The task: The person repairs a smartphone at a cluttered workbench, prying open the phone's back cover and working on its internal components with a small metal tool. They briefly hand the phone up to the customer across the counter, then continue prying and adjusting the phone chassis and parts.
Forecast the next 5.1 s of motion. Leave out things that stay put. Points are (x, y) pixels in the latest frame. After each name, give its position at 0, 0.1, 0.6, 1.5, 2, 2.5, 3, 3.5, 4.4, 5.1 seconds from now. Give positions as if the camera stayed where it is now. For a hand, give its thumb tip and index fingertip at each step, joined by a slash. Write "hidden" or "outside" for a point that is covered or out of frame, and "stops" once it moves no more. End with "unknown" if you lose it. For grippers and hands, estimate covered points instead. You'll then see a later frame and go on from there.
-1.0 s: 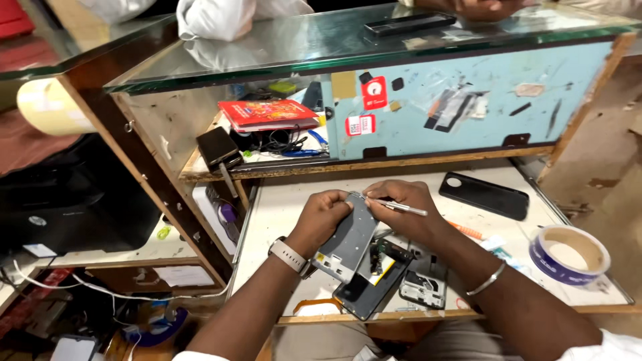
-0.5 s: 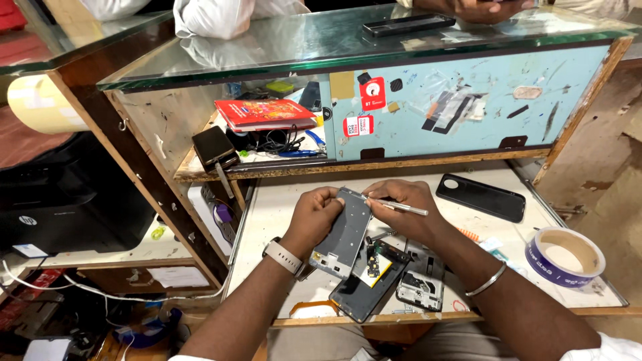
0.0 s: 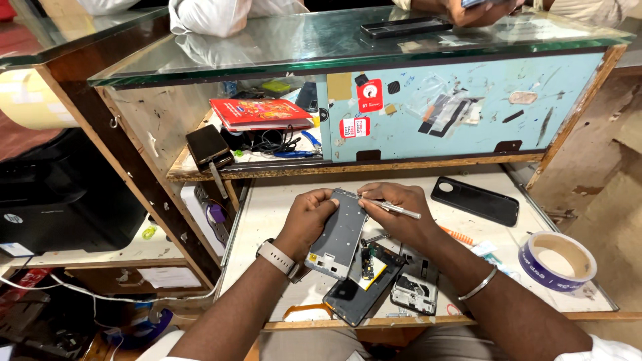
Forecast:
gray phone display panel: (337, 234) (337, 233) (339, 234) (342, 244) (342, 245) (343, 250) (343, 249) (341, 243) stops
left hand: (337, 201)/(346, 200) (337, 201)/(347, 201) (340, 200)/(349, 198) (350, 211)/(360, 211) (349, 214)/(359, 212) (353, 218)/(361, 219) (354, 220)/(362, 219) (350, 212)/(357, 212) stops

